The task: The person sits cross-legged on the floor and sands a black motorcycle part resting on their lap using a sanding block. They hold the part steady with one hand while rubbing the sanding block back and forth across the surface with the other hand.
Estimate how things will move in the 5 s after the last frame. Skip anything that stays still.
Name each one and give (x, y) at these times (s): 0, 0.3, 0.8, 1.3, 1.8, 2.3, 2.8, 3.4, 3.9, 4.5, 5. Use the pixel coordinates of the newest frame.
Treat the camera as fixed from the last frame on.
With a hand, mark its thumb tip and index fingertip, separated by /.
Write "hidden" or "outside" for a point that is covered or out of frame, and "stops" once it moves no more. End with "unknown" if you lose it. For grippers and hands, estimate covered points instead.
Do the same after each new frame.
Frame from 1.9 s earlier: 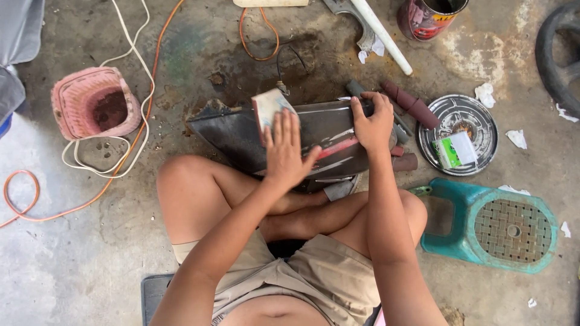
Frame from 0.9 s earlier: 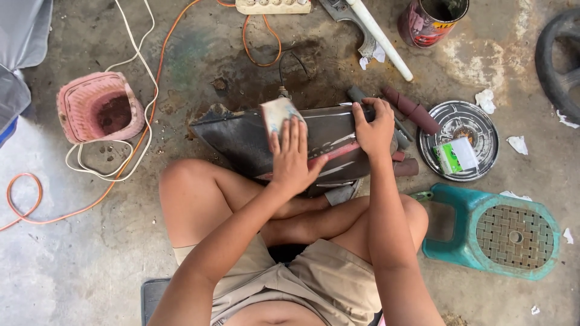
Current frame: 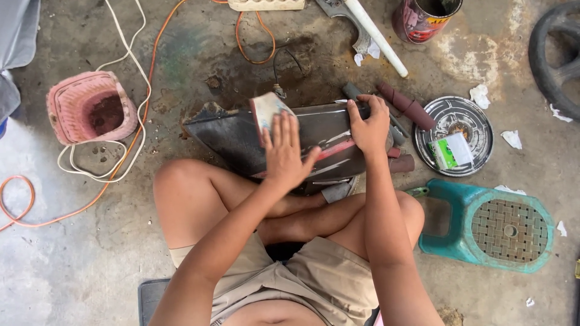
folded maroon and white sandpaper: (269, 112) (277, 116) (273, 116) (259, 108) (277, 120) (261, 109) (274, 117) (234, 110) (262, 111) (245, 105) (249, 103)
left hand: (318, 147)/(292, 115) (319, 148)/(296, 117) (322, 147)/(291, 116) (307, 134)/(277, 107) (322, 152)/(294, 121) (308, 136)/(279, 110) (317, 150)/(290, 119) (246, 138)/(254, 115) (297, 144)/(279, 117) (291, 137)/(262, 112) (276, 139)/(265, 112)

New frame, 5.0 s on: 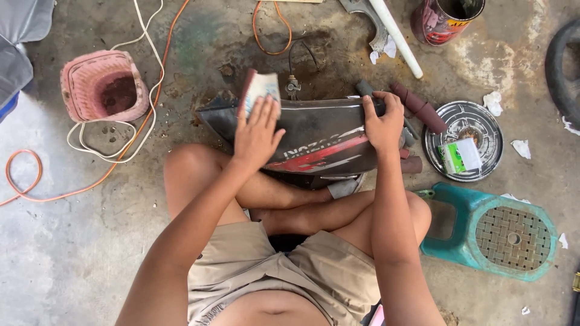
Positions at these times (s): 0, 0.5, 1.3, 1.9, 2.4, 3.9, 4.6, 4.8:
folded maroon and white sandpaper: (260, 92) (264, 94) (267, 99) (263, 93) (270, 99) (267, 91) (274, 99) (263, 89)
left hand: (284, 130)/(276, 102) (298, 137)/(278, 103) (302, 139)/(279, 105) (300, 127)/(274, 97) (306, 133)/(278, 100) (305, 127)/(279, 98) (310, 140)/(285, 107) (307, 129)/(278, 98)

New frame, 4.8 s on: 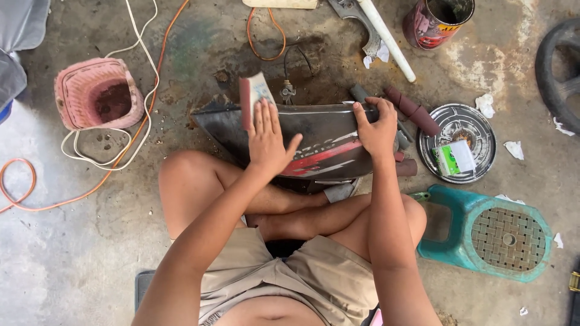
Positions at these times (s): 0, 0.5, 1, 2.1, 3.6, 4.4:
folded maroon and white sandpaper: (256, 97) (253, 96) (271, 107) (257, 98) (269, 111) (275, 111)
left hand: (300, 136)/(272, 105) (294, 133)/(267, 103) (313, 149)/(285, 115) (301, 135)/(270, 99) (306, 144)/(282, 110) (307, 143)/(287, 111)

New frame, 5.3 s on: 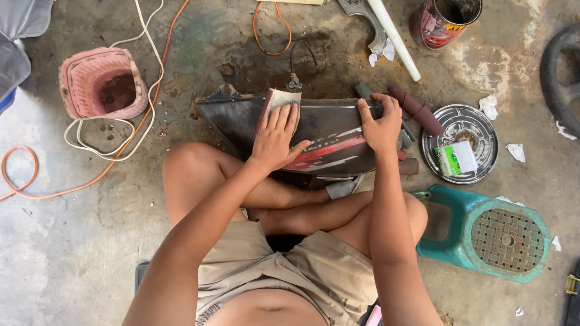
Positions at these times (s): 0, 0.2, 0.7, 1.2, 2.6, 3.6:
folded maroon and white sandpaper: (280, 109) (278, 108) (270, 106) (266, 107) (262, 106) (257, 104)
left hand: (310, 143)/(295, 104) (315, 143)/(297, 104) (311, 144)/(288, 101) (311, 138)/(282, 100) (306, 129)/(276, 97) (299, 128)/(273, 96)

